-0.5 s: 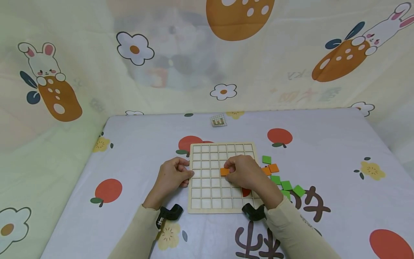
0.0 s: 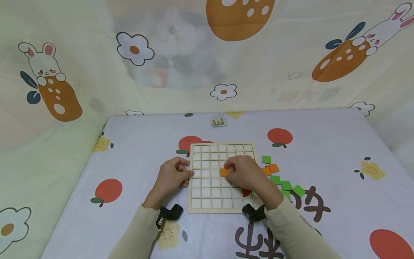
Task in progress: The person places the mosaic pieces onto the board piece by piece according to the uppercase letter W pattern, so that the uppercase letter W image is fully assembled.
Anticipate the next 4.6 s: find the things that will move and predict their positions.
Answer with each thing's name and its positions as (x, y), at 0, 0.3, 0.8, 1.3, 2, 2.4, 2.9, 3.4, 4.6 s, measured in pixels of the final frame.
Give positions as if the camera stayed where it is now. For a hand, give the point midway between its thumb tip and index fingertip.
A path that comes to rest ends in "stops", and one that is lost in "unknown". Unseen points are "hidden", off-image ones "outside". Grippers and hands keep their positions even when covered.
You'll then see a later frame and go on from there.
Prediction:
green square tile: (276, 180) (276, 180) (276, 180) (276, 180) (276, 180) (274, 181) (269, 182) (267, 179) (259, 175)
right hand: (232, 172) (232, 173) (233, 173) (255, 172) (279, 179) (279, 180) (275, 182) (273, 176) (264, 176)

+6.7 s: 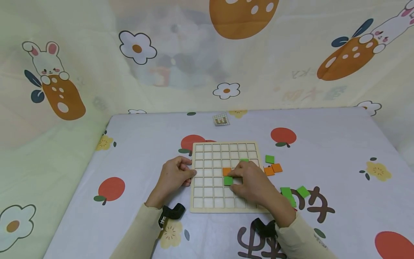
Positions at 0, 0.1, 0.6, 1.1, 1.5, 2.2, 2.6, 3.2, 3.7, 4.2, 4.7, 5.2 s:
orange square tile: (277, 168) (277, 168) (277, 168) (277, 168) (277, 168) (277, 168) (277, 168) (281, 170) (281, 172) (282, 172) (282, 173) (265, 173)
right hand: (236, 180) (236, 180) (236, 180) (236, 179) (235, 179) (265, 164) (279, 164) (281, 168) (282, 171) (285, 171) (286, 173) (270, 173)

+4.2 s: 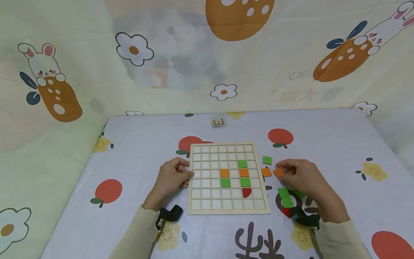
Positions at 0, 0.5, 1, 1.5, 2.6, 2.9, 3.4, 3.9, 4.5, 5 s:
orange square tile: (279, 173) (279, 174) (262, 174) (251, 178) (229, 190) (228, 191) stops
right hand: (282, 171) (283, 174) (267, 174) (256, 178) (237, 189) stops

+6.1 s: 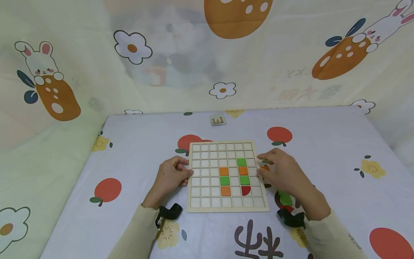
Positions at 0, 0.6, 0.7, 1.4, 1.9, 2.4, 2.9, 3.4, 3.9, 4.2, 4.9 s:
green square tile: (265, 160) (266, 157) (267, 158) (272, 161) (274, 165) (263, 169) (250, 178) (242, 185) (237, 189) stops
right hand: (262, 163) (270, 159) (270, 159) (275, 158) (279, 165) (268, 169) (255, 177) (247, 184) (243, 188) stops

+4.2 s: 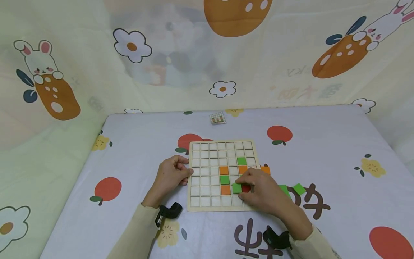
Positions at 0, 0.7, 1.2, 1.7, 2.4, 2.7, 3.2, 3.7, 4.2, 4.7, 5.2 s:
green square tile: (299, 189) (299, 189) (299, 189) (299, 189) (299, 189) (299, 189) (299, 189) (300, 189) (293, 189) (288, 182) (290, 183)
right hand: (243, 187) (242, 188) (243, 188) (242, 187) (243, 187) (254, 184) (288, 186) (302, 190) (298, 187) (293, 180) (294, 183)

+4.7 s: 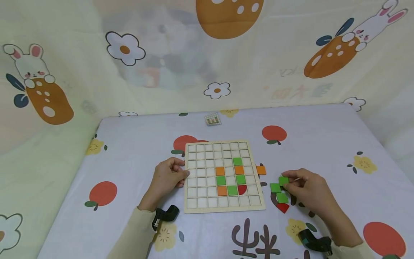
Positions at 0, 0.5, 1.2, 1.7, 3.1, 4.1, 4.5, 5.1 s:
green square tile: (283, 181) (285, 182) (261, 179) (246, 182) (217, 190) (212, 190) stops
right hand: (288, 179) (289, 182) (266, 177) (252, 182) (224, 189) (220, 189) stops

